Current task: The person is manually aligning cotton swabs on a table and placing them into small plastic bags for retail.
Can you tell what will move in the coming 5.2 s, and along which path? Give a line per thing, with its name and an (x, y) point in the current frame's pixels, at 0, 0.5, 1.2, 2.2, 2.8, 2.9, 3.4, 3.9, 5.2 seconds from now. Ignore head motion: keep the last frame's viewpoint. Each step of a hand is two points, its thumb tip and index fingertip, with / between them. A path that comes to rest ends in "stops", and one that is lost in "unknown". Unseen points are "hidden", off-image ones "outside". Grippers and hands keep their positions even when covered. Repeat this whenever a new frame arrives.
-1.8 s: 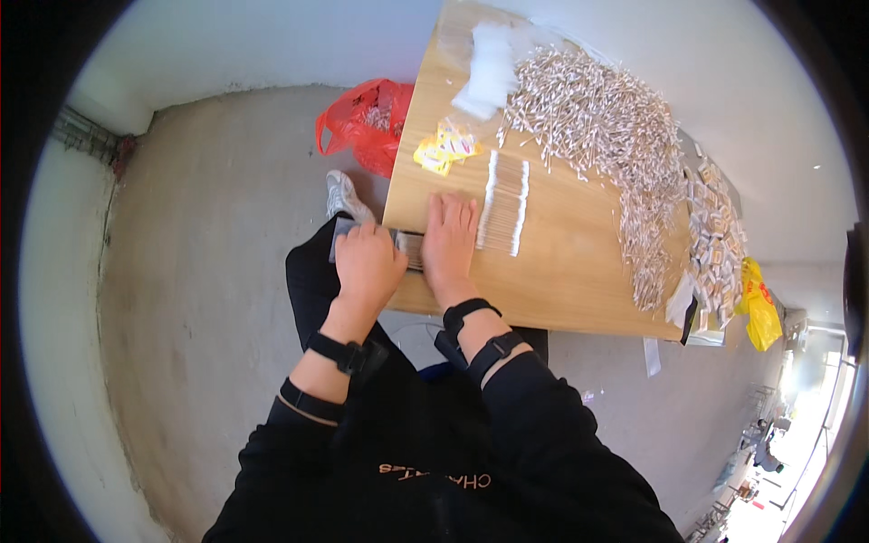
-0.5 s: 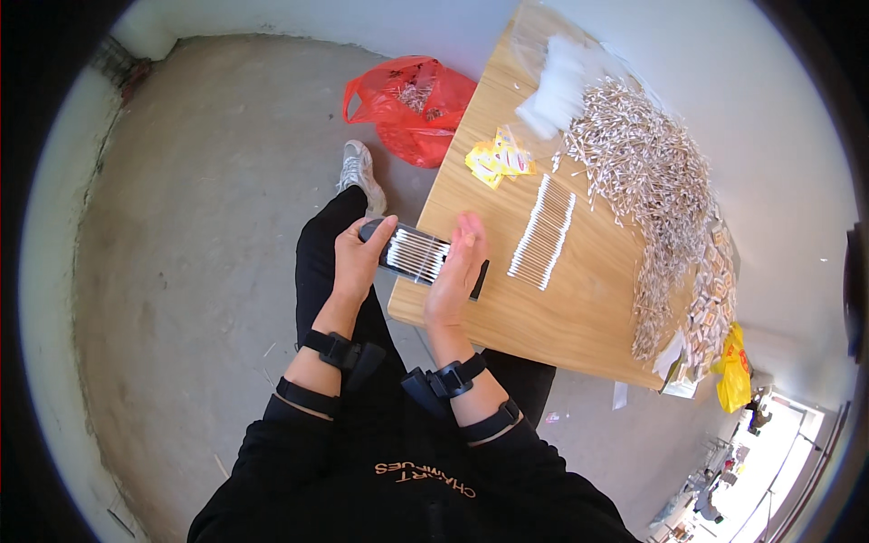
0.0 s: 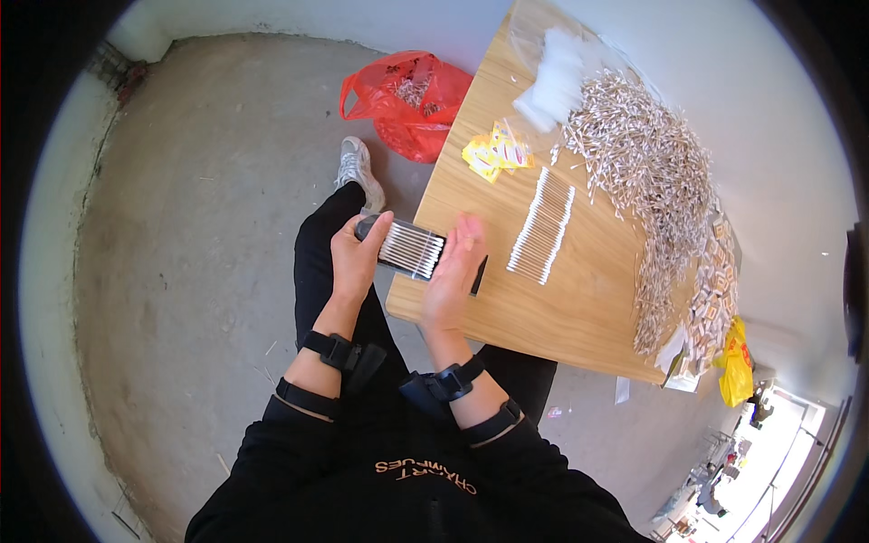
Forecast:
yellow label card: hidden hidden hidden (535, 178) (494, 232) (461, 263) (434, 294) (455, 258) (409, 247)
bunch of cotton swabs: (411, 250) (410, 249) (410, 249) (410, 249) (410, 249) (410, 249) (410, 249) (408, 248) (392, 242)
left hand: (389, 215)/(386, 230) (355, 211)/(369, 224) (342, 222)/(360, 225) (337, 220)/(366, 224) (350, 228)/(346, 215) (412, 261)/(408, 230) (419, 293)/(411, 291) (376, 212)/(378, 224) (493, 298)/(502, 240)
right hand: (466, 240)/(469, 215) (497, 170)/(519, 155) (514, 164)/(546, 154) (528, 175)/(530, 175) (491, 234)/(492, 224) (462, 265)/(461, 251) (442, 293)/(437, 286) (463, 262)/(469, 251) (578, 294)/(572, 282)

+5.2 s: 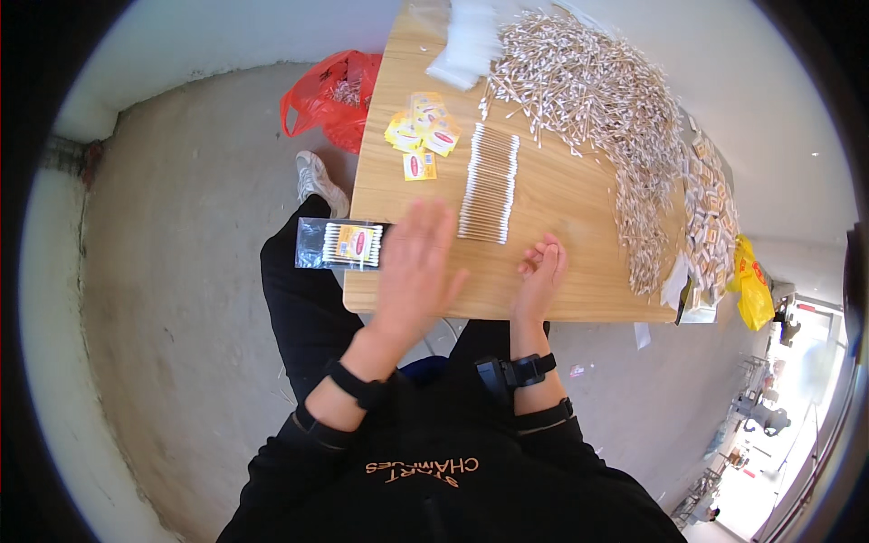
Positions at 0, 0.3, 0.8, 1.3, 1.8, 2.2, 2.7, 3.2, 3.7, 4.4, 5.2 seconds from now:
bunch of cotton swabs: (483, 225) (484, 226) (480, 235) (478, 238) (476, 242) (474, 246) (420, 246) (404, 246) (399, 243) (375, 243) hidden
left hand: (452, 271)/(440, 209) (493, 280)/(484, 215) (487, 288)/(477, 219) unknown
right hand: (550, 245)/(541, 234) (549, 248)/(541, 238) (545, 248)/(536, 234) (509, 200)/(509, 197) (517, 229)/(500, 202) (523, 228)/(504, 201) (448, 223)/(438, 201) (429, 209)/(428, 180) (430, 208)/(426, 180) (391, 209)/(388, 183) (395, 220)/(395, 198)

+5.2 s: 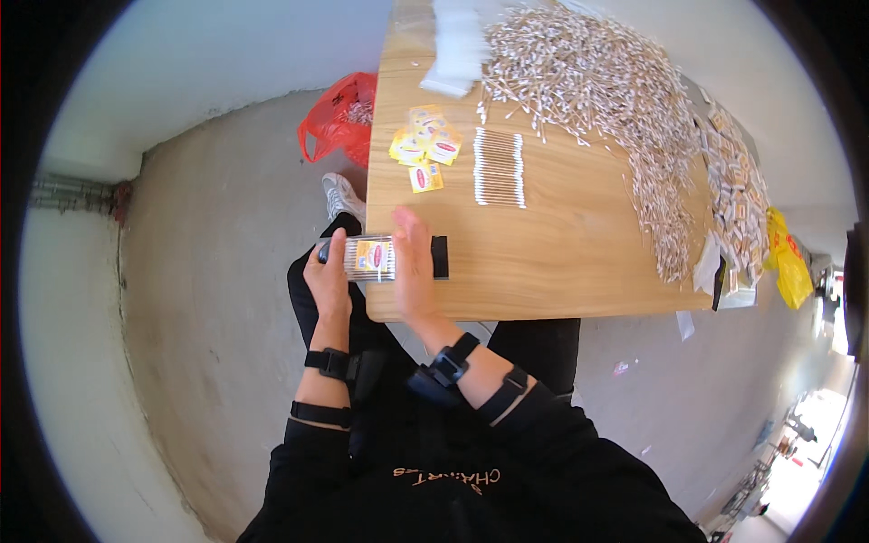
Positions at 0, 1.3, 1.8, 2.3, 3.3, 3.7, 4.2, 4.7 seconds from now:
bunch of cotton swabs: (500, 187) (498, 252) (495, 254) (441, 252) (420, 256) (419, 256) (406, 256) (403, 257)
left hand: (335, 233)/(339, 242) (497, 289)/(490, 234) (493, 298)/(480, 237) (444, 289)/(428, 239) (330, 247)/(308, 240) (344, 230)/(353, 238) (343, 231)/(350, 240) (338, 230)/(344, 243)
right hand: (408, 232)/(408, 211) (563, 226)/(553, 211) (530, 231)/(508, 212) (463, 226)/(455, 211) (448, 217)/(439, 192) (448, 218)/(437, 194) (422, 217)/(409, 194) (422, 229)/(424, 209)

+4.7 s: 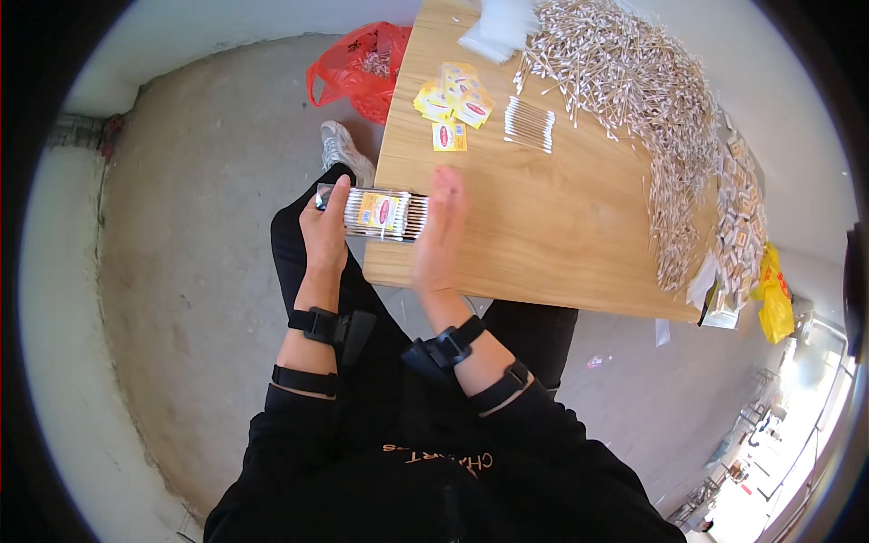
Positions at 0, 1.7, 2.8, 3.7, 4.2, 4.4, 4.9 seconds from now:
bunch of cotton swabs: (530, 126) (517, 159) (463, 214) (442, 214) (431, 215) (427, 217) (419, 218)
left hand: (344, 179)/(348, 193) (523, 197)/(514, 142) (457, 249)/(456, 200) (402, 222)/(385, 187) (347, 178)/(356, 189) stops
right hand: (440, 191)/(444, 171) (554, 214)/(565, 197) (492, 189)/(488, 170) (475, 181)/(482, 155) (464, 179)/(469, 155) (462, 181)/(464, 152) (442, 179)/(452, 154)

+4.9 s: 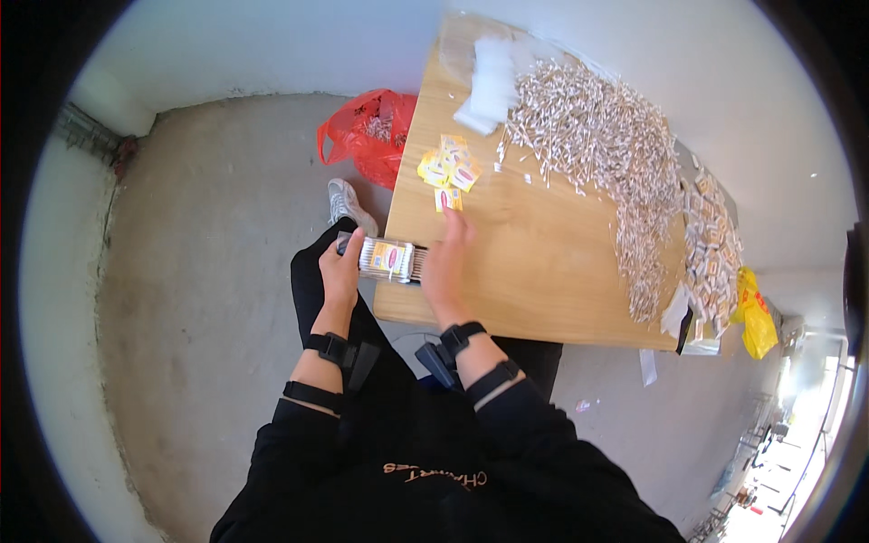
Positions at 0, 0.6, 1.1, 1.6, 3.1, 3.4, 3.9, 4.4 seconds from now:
small clear plastic bag: (380, 257) (384, 257) (380, 255) (380, 255) (357, 251) (316, 241) (364, 284) (437, 313)
yellow label card: (388, 257) (391, 256) (388, 255) (388, 254) (368, 248) (323, 238) (372, 278) (443, 307)
left hand: (360, 229)/(363, 239) (364, 228)/(368, 240) (362, 229)/(367, 240) (359, 230)/(369, 237) (384, 247)/(381, 244) (349, 236)/(347, 231) (386, 274)/(390, 256) (442, 292)/(445, 273)
right hand: (438, 230)/(446, 209) (442, 236)/(434, 219) (417, 237)/(416, 217) (411, 232)/(410, 216) (401, 228)/(398, 213) (368, 216)/(365, 196) (421, 281)/(413, 248) (476, 305)/(482, 294)

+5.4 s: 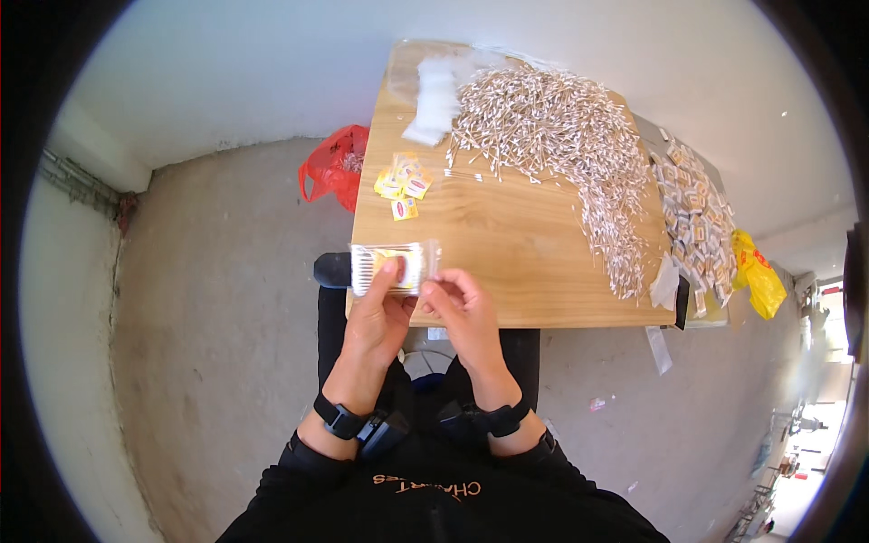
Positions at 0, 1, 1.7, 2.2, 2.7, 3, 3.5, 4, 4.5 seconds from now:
small clear plastic bag: (395, 267) (425, 316) (424, 313) (424, 313) (419, 316) (417, 316) (422, 318) stops
yellow label card: (394, 266) (424, 321) (423, 319) (424, 322) (422, 323) (422, 321) (424, 323) (422, 326) hidden
left hand: (387, 262)/(393, 250) (414, 298)/(414, 293) (413, 297)/(415, 293) (420, 304)/(420, 296) (420, 308)/(420, 303) (421, 307)/(420, 303) (424, 307)/(420, 303) (420, 312)/(419, 306) (428, 315)/(428, 312)
right hand: (427, 284)/(428, 277) (451, 299)/(452, 293) (447, 297)/(448, 292) (443, 305)/(445, 298) (438, 311)/(442, 302) (436, 309)/(441, 302) (437, 307)/(441, 302) (443, 310)/(446, 304) (443, 313)/(445, 309)

